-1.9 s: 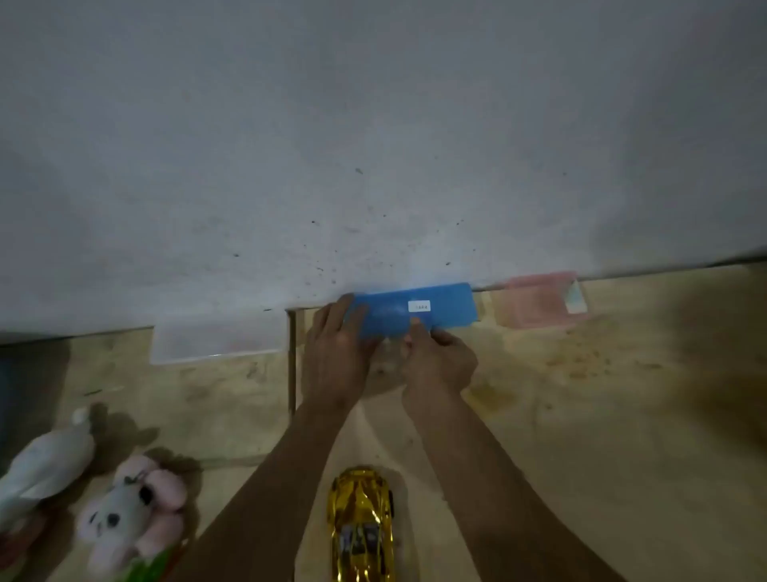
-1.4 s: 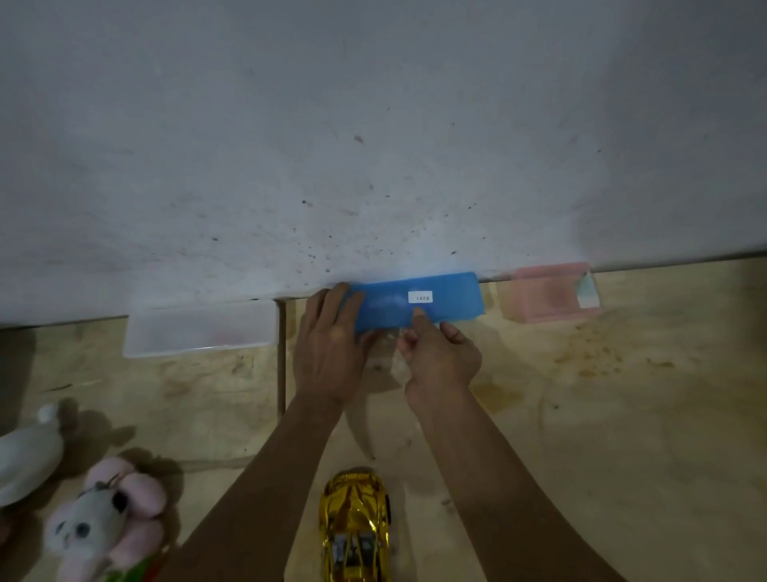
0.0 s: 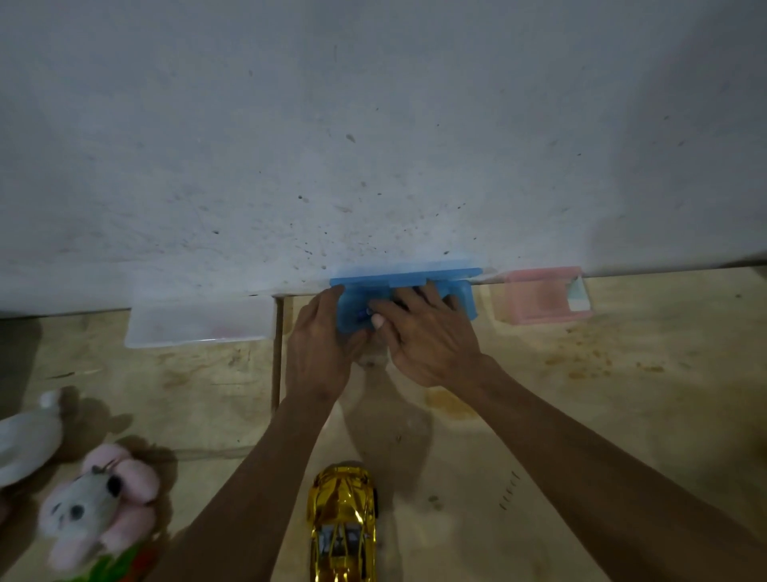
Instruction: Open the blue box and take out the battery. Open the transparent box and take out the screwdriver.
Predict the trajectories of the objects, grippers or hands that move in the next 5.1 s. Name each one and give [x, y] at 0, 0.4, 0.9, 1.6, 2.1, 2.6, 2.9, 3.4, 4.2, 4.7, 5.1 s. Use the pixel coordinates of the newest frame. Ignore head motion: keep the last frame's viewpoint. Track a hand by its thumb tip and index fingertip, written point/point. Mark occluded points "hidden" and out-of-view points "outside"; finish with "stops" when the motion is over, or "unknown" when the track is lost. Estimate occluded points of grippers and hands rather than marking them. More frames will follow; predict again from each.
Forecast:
blue and white battery: hidden hidden hidden [415, 361] [404, 391] [427, 376] stops
left hand: [369, 325]/[342, 291] [365, 330]/[344, 296] [369, 338]/[342, 299] [372, 332]/[339, 289] [378, 333]/[343, 289] [374, 347]/[351, 305] [373, 328]/[360, 317] [365, 332]/[359, 319] [177, 369]/[155, 333] [163, 345]/[153, 317] [154, 341]/[150, 314]
right hand: [381, 317]/[377, 303] [374, 310]/[388, 314] [373, 304]/[400, 304] [401, 361]/[429, 362] [396, 392]/[414, 376] [436, 330]/[447, 298] [444, 323]/[444, 308] [450, 328]/[444, 309] [251, 360]/[253, 332] [185, 327]/[211, 338] [185, 326]/[216, 340]

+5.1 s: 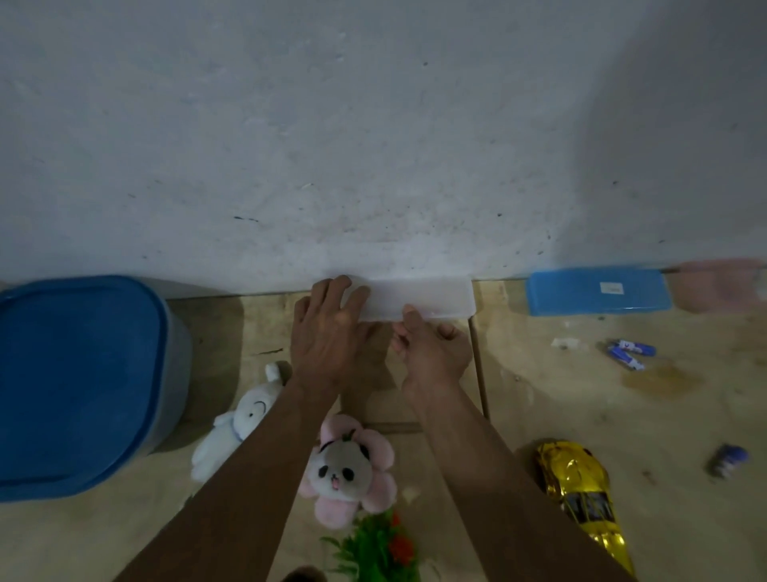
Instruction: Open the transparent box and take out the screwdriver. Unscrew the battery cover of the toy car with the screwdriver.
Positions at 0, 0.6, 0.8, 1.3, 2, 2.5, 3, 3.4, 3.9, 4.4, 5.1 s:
red and clear screwdriver: hidden [403, 313] [403, 313] [391, 322] [385, 316] [539, 324] outside outside outside outside hidden
gold toy car: [584, 504] [584, 504] [584, 504] [584, 504] [584, 504] [584, 504] [584, 504] [589, 520] [660, 553] outside outside
left hand: [374, 320]/[356, 295] [373, 331]/[336, 280] [366, 337]/[355, 315] [363, 334]/[350, 336] [366, 335]/[347, 340] [371, 332]/[350, 327] [604, 474]/[538, 416] [645, 539]/[590, 471] [716, 562]/[607, 489] outside unknown
right hand: [405, 307]/[429, 321] [418, 296]/[440, 287] [423, 284]/[432, 262] [401, 308]/[392, 303] [385, 317]/[382, 316] [524, 314]/[513, 290] outside outside outside outside unknown

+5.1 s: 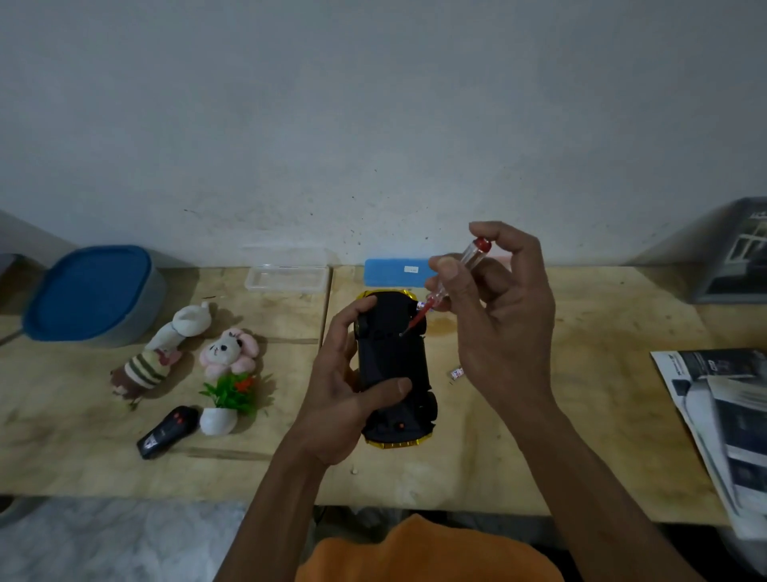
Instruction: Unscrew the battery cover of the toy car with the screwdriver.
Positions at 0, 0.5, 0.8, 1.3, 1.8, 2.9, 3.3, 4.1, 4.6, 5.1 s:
red and clear screwdriver: [446, 286] [468, 280] [467, 278] [458, 275] [440, 273] [434, 263] [435, 265] [456, 244] [430, 310] [429, 308]
gold toy car: [395, 368] [412, 364] [412, 361] [405, 357] [402, 357] [405, 356] [406, 360] [407, 353] [404, 353] [398, 358]
left hand: [412, 388]/[379, 305] [429, 385]/[395, 300] [424, 383]/[393, 295] [419, 379]/[388, 291] [417, 379]/[386, 292] [420, 379]/[388, 291] [419, 383]/[390, 293] [424, 383]/[391, 287] [422, 390]/[393, 285] [419, 394]/[388, 290]
right hand: [447, 258]/[473, 230] [472, 254]/[506, 221] [474, 251]/[504, 220] [464, 246]/[494, 215] [437, 256]/[466, 206] [432, 254]/[456, 189] [431, 256]/[445, 189] [459, 233]/[467, 165] [402, 316]/[383, 309] [400, 324]/[386, 315]

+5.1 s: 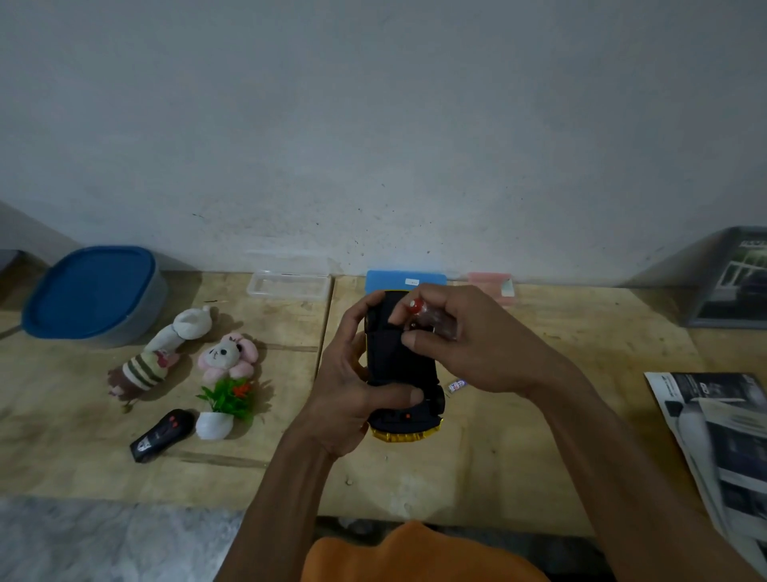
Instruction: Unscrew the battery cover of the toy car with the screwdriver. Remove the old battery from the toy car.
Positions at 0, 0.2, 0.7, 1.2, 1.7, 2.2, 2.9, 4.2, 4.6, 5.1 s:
red and clear screwdriver: [435, 318] [434, 319] [378, 324] [412, 352] [412, 367] [428, 366] [428, 373] [418, 403] stops
gold toy car: [403, 366] [394, 369] [342, 384] [306, 377] [333, 358] [346, 349] [350, 349] [287, 339] [296, 335] [311, 327]
black battery cover: [398, 356] [391, 358] [344, 358] [394, 374] [398, 393] stops
blue and white battery: hidden hidden hidden [348, 368] [348, 368] [348, 368] [348, 368] [327, 324] [335, 316] hidden
blue and white battery: hidden hidden hidden [332, 353] [332, 353] [332, 353] [332, 353] [332, 353] [332, 353] [334, 330]
left hand: [422, 402]/[394, 300] [412, 404]/[384, 304] [355, 418]/[339, 322] [308, 404]/[307, 328] [340, 383]/[332, 318] [351, 374]/[344, 310] [355, 374]/[348, 307] [303, 371]/[290, 286] [307, 368]/[298, 284] [315, 357]/[315, 273]
right hand: [406, 333]/[393, 323] [399, 337]/[391, 320] [357, 336]/[353, 334] [407, 361]/[408, 366] [400, 378]/[404, 371] [419, 374]/[417, 377] [425, 379]/[431, 376] [297, 314]/[293, 309] [298, 300]/[309, 296] [311, 309]/[292, 311]

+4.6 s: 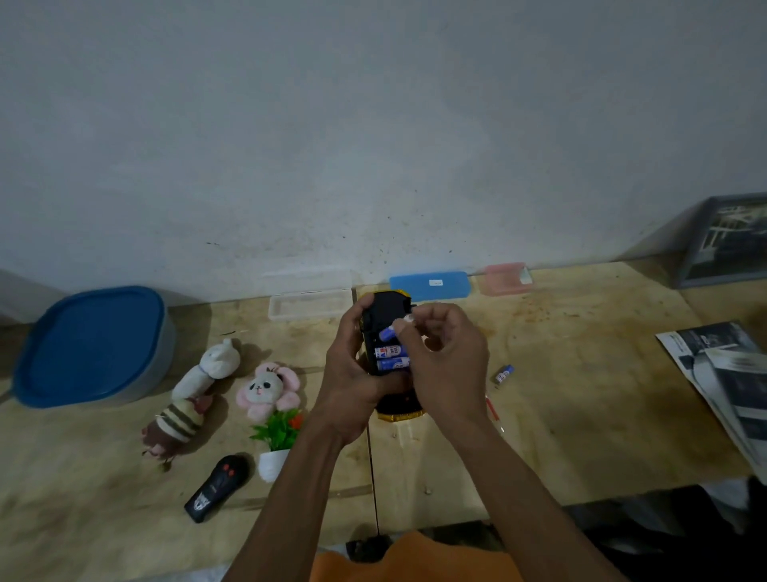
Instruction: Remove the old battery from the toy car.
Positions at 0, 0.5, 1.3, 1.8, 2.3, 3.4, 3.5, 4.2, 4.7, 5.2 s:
gold toy car: [393, 355] [406, 344] [421, 336] [408, 323] [403, 316] [403, 325] [403, 326] [395, 352] [414, 391] [418, 385]
blue and white battery: [394, 329] hidden hidden [459, 293] hidden [449, 336] [446, 333] [466, 340] [499, 386] [505, 367]
blue and white battery: [389, 352] [396, 343] [433, 323] [456, 311] hidden hidden hidden [463, 348] hidden hidden
blue and white battery: [393, 364] [393, 364] [393, 364] [393, 364] [396, 331] [397, 335] [396, 334] [440, 319] hidden hidden
left hand: [414, 386]/[382, 302] [421, 373]/[396, 289] [433, 366]/[411, 282] [429, 353]/[390, 273] [423, 351]/[384, 265] [424, 358]/[385, 276] [425, 359]/[384, 276] [417, 385]/[377, 304] [432, 420]/[403, 350] [434, 416]/[409, 354]
right hand: [400, 319]/[412, 313] [407, 327]/[387, 331] [411, 325]/[411, 323] [455, 254]/[443, 263] [433, 310]/[416, 315] [420, 317]/[425, 312] [417, 315]/[421, 308] [452, 302]/[438, 302] [497, 343]/[481, 352] [506, 322]/[494, 328]

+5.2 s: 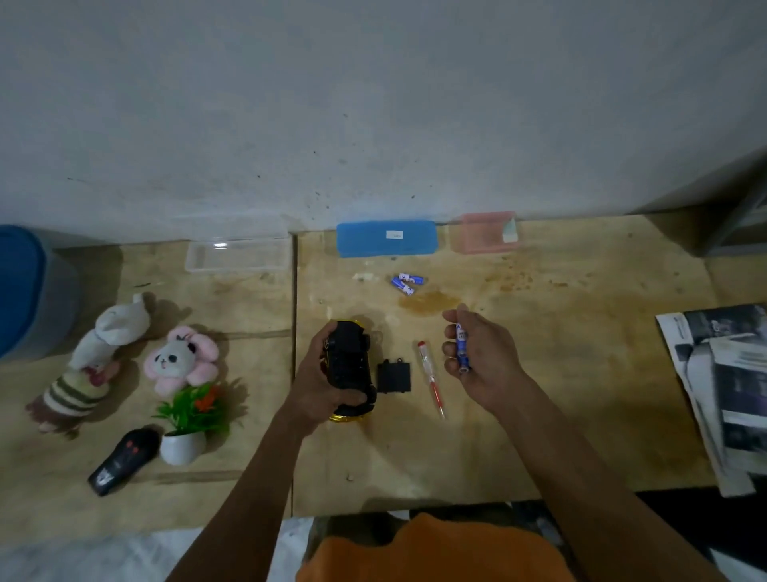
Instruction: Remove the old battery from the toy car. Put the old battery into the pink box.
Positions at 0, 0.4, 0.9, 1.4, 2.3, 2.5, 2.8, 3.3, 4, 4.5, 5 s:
blue and white battery: [461, 347] [460, 350] [509, 374] hidden hidden hidden hidden hidden [544, 221] stops
pink plastic box: [489, 232] [489, 232] [489, 232] [489, 232] [491, 229] [500, 231] [506, 234] [502, 235] [498, 240] [498, 243] [496, 231]
left hand: [359, 409]/[342, 332] [356, 413]/[328, 331] [372, 360]/[341, 310] [484, 255]/[466, 237] [477, 253]/[467, 228] [478, 257]/[469, 213] [484, 267]/[476, 244] [491, 254]/[476, 252] [493, 255]/[475, 246] [495, 260]/[479, 253] [495, 239]/[481, 241]
right hand: [457, 311]/[439, 319] [455, 314]/[439, 320] [503, 323]/[492, 334] [519, 252]/[514, 257] [498, 235]/[497, 249] [507, 229]/[510, 244] [516, 212]/[511, 227] [513, 222]/[506, 225] [519, 237]/[530, 233] [511, 264]/[512, 243] [508, 249]/[507, 227]

